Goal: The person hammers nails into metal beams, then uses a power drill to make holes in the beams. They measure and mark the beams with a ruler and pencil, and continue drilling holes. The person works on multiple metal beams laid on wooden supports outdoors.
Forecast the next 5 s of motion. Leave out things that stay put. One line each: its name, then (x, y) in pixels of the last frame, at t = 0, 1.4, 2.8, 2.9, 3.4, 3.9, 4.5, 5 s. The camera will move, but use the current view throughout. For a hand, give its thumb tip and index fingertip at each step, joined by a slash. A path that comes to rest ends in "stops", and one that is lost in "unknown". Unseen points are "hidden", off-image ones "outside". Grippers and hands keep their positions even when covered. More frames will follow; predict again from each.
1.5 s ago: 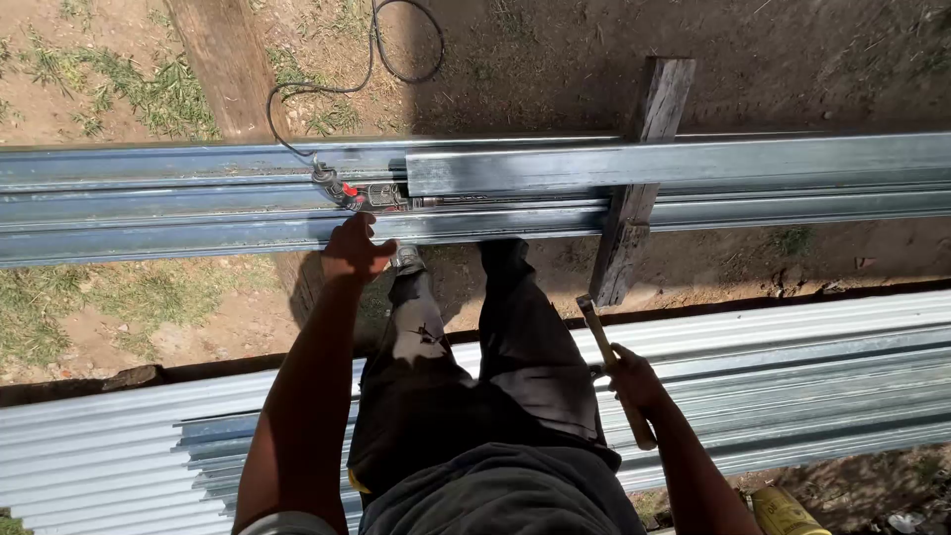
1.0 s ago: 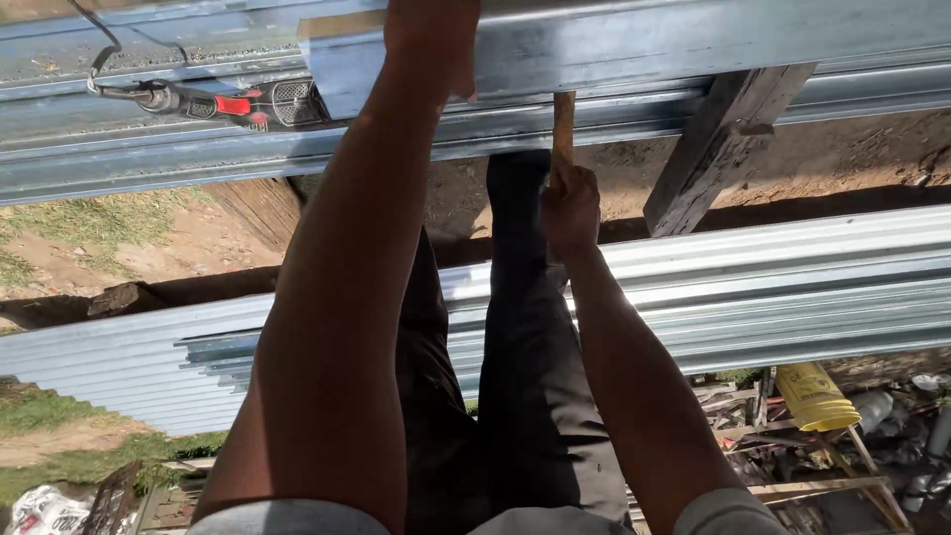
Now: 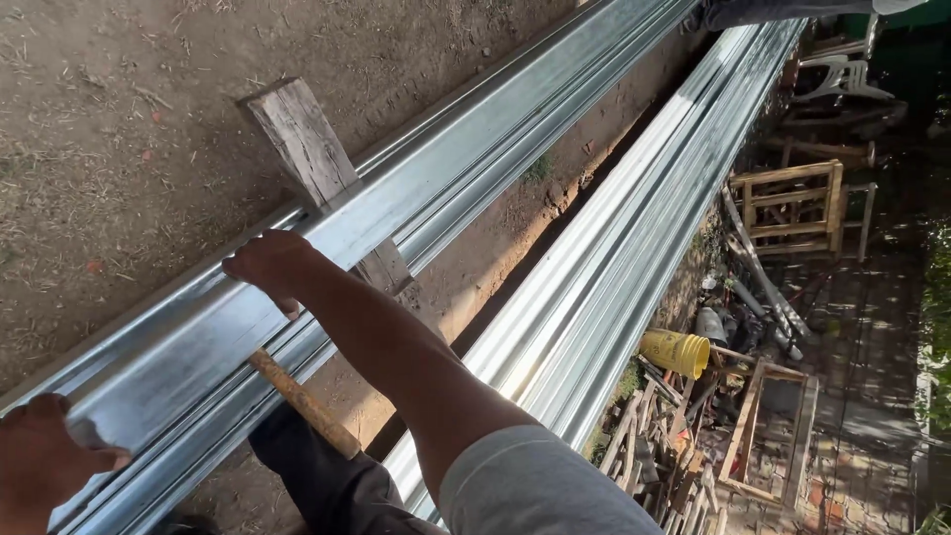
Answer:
claw hammer with wooden handle: (279, 377) (279, 377) (335, 529) outside (384, 510) (387, 519) stops
long galvanized metal beam: (409, 190) (430, 205) (241, 406) stops
left hand: (127, 455)/(54, 404) (139, 424)/(133, 435) outside outside outside outside outside outside
right hand: (298, 322)/(235, 272) (313, 305)/(300, 299) outside outside (431, 533)/(425, 504) outside/(424, 517) stops

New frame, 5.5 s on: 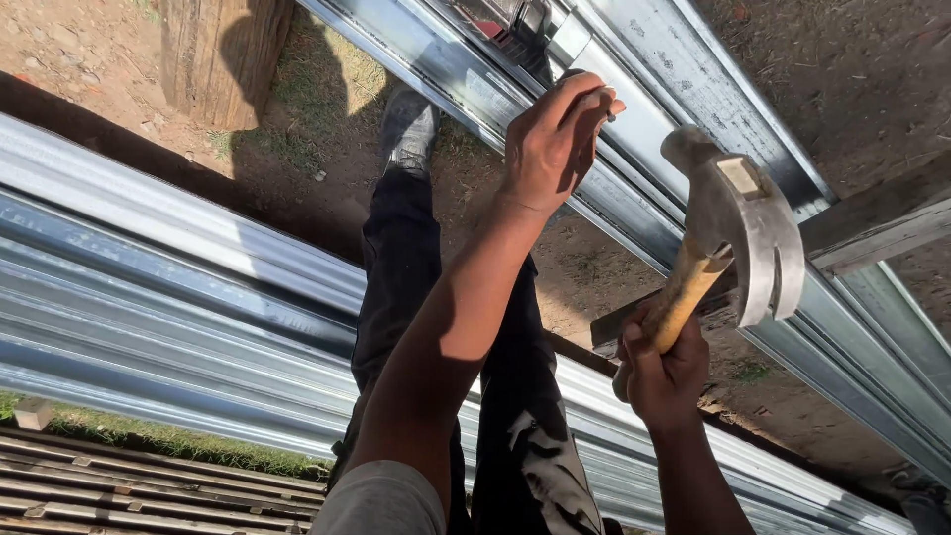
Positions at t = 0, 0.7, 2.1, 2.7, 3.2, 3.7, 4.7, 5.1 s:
claw hammer with wooden handle: (685, 287) (697, 302) (676, 324) (668, 328) (656, 331) (646, 327) (673, 262) (728, 298)
small steel nail: (609, 114) (614, 101) (570, 99) (571, 100) hidden hidden (613, 102) (623, 106)
left hand: (620, 110)/(612, 97) (584, 94)/(603, 98) (586, 94)/(591, 85) (581, 96)/(581, 87) (577, 99)/(584, 97) (582, 98)/(588, 95) (583, 100)/(609, 92) (596, 124)/(623, 89)
right hand: (633, 325)/(634, 331) (645, 322)/(648, 321) (643, 353)/(644, 355) (637, 352)/(638, 350) (629, 348)/(628, 360) (619, 343)/(634, 380) (645, 305)/(647, 301) (684, 333)/(671, 345)

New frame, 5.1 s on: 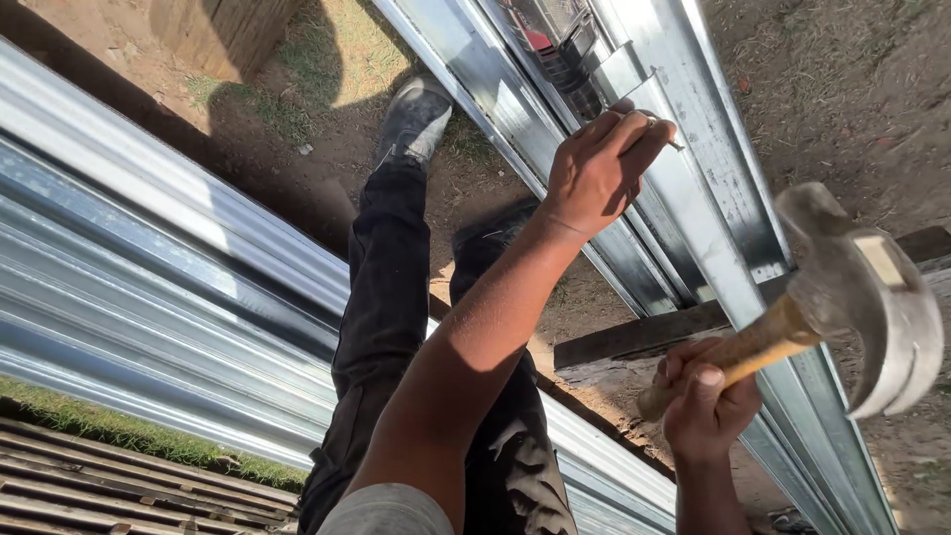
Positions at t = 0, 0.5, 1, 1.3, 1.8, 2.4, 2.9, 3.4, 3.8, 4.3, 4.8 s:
claw hammer with wooden handle: (758, 342) (640, 293) (648, 261) (677, 201) (653, 240) stops
small steel nail: (672, 143) (560, 160) (655, 177) hidden hidden hidden hidden hidden hidden hidden hidden
left hand: (639, 154)/(678, 127) (576, 161)/(586, 152) (663, 185)/(657, 195) (616, 215)/(616, 220) (462, 424)/(472, 370) outside unknown
right hand: (711, 370)/(685, 378) (627, 322)/(645, 326) (620, 275)/(642, 275) (602, 239)/(619, 243) (529, 387)/(503, 350) outside/(516, 519) outside outside outside/(286, 528) unknown

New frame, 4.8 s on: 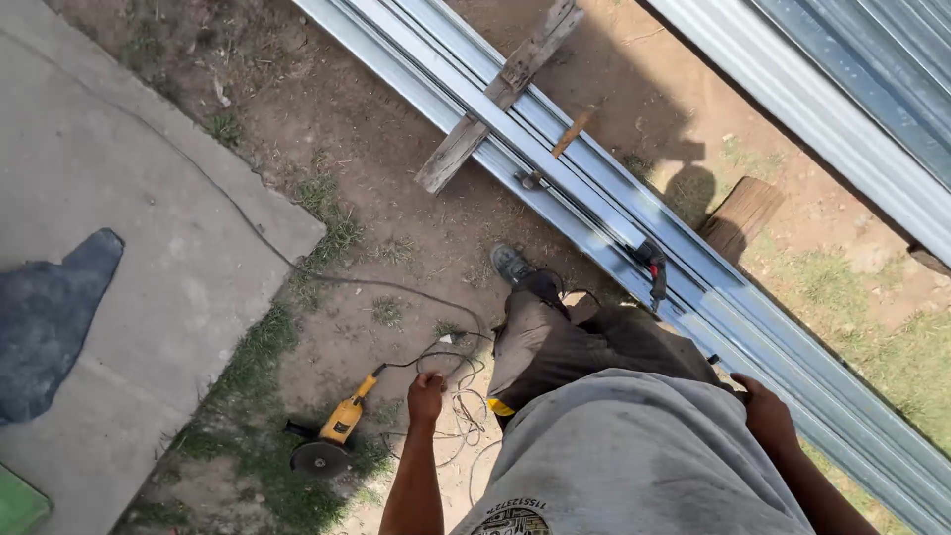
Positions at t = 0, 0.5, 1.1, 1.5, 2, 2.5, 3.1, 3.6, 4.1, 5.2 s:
black and red power drill: (649, 260) (649, 260) (649, 260) (649, 260) (636, 297) (703, 292) (675, 285) (673, 288) (675, 283) (666, 277)
left hand: (441, 374)/(443, 377) (485, 314)/(476, 303) (466, 299)/(455, 291) (530, 271)/(519, 265) (590, 273)/(582, 273) (591, 270)/(585, 273) (676, 254)/(646, 269) (670, 266)/(647, 280) (674, 254)/(656, 273) (665, 254)/(654, 272)
right hand: (724, 398)/(728, 374) (703, 452)/(698, 438) (669, 429)/(661, 424) (663, 304)/(670, 312) (638, 300)/(632, 293) (679, 338)/(699, 349) (653, 346)/(663, 345) (659, 350)/(669, 351) (670, 359)/(677, 361) (664, 351)/(675, 353)

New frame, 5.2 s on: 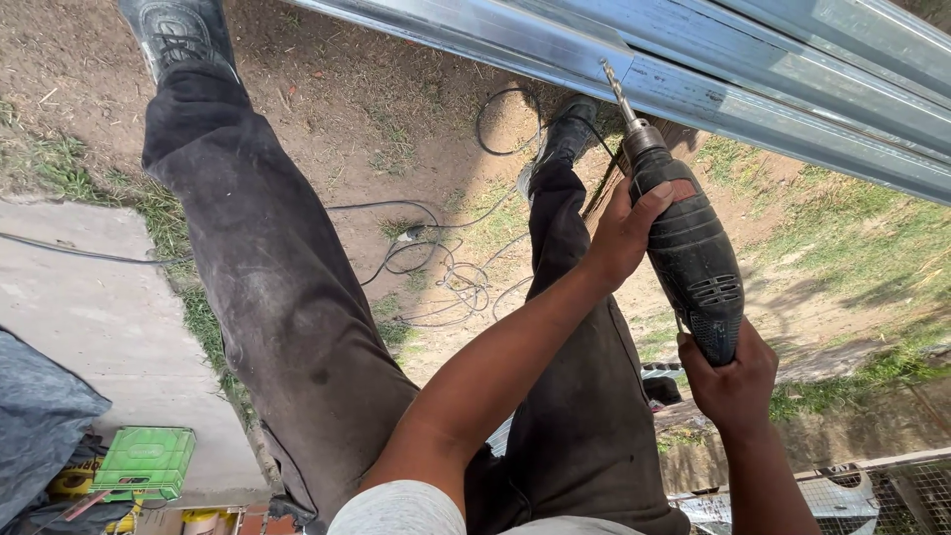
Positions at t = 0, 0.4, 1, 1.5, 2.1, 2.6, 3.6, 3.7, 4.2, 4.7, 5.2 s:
black and red power drill: (688, 245) (692, 239) (789, 226) (814, 246) (767, 223) (749, 195) (757, 194) (755, 196) (753, 199) (764, 195) (773, 195)
left hand: (684, 174)/(668, 169) (681, 173)/(669, 163) (838, 209)/(837, 186) (847, 203)/(828, 200) (816, 220)/(797, 208) (787, 232)/(770, 207) (784, 230)/(769, 208) (780, 235)/(766, 212) (777, 246)/(762, 219) (782, 236)/(769, 210) (792, 236)/(776, 209)
right hand: (690, 332)/(710, 334) (693, 329)/(717, 331) (772, 293)/(776, 273) (779, 282)/(778, 258) (732, 284)/(751, 261) (726, 285)/(740, 269) (727, 287)/(738, 270) (720, 289)/(733, 274) (710, 295)/(723, 277) (716, 289)/(728, 274) (727, 289)/(735, 275)

